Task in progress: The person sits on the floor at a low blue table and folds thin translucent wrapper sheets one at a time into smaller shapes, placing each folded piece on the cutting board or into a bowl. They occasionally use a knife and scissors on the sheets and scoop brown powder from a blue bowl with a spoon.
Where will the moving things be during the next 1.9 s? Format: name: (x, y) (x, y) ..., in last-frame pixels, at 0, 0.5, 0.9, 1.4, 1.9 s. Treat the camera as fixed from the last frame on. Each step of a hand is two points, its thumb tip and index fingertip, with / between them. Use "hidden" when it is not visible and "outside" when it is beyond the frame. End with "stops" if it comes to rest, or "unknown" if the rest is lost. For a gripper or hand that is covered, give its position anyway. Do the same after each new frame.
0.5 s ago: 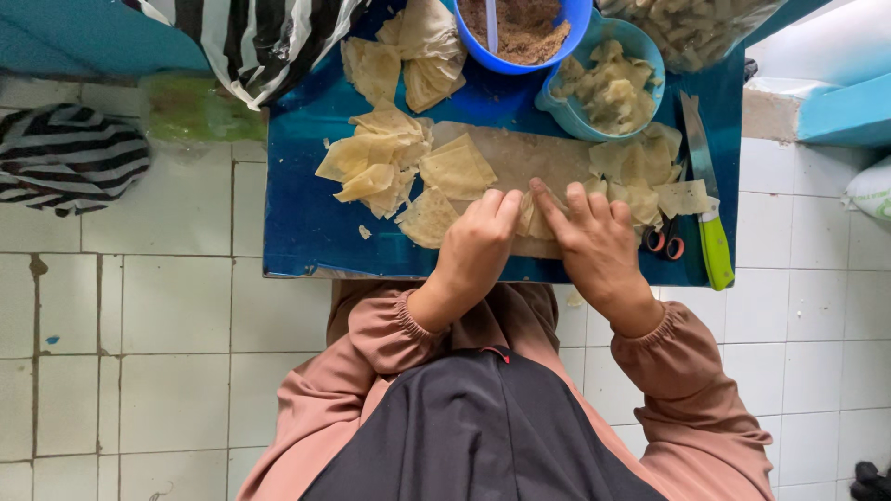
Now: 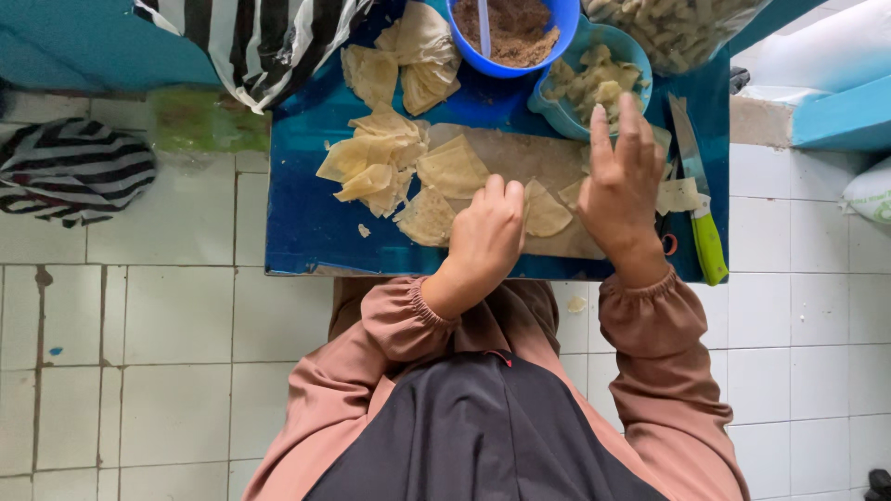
white plastic spoon: (483, 25) (483, 25) outside (527, 1) (562, 37)
right hand: (597, 173)/(597, 126) (532, 99)/(545, 85) outside outside (600, 33)/(590, 31)

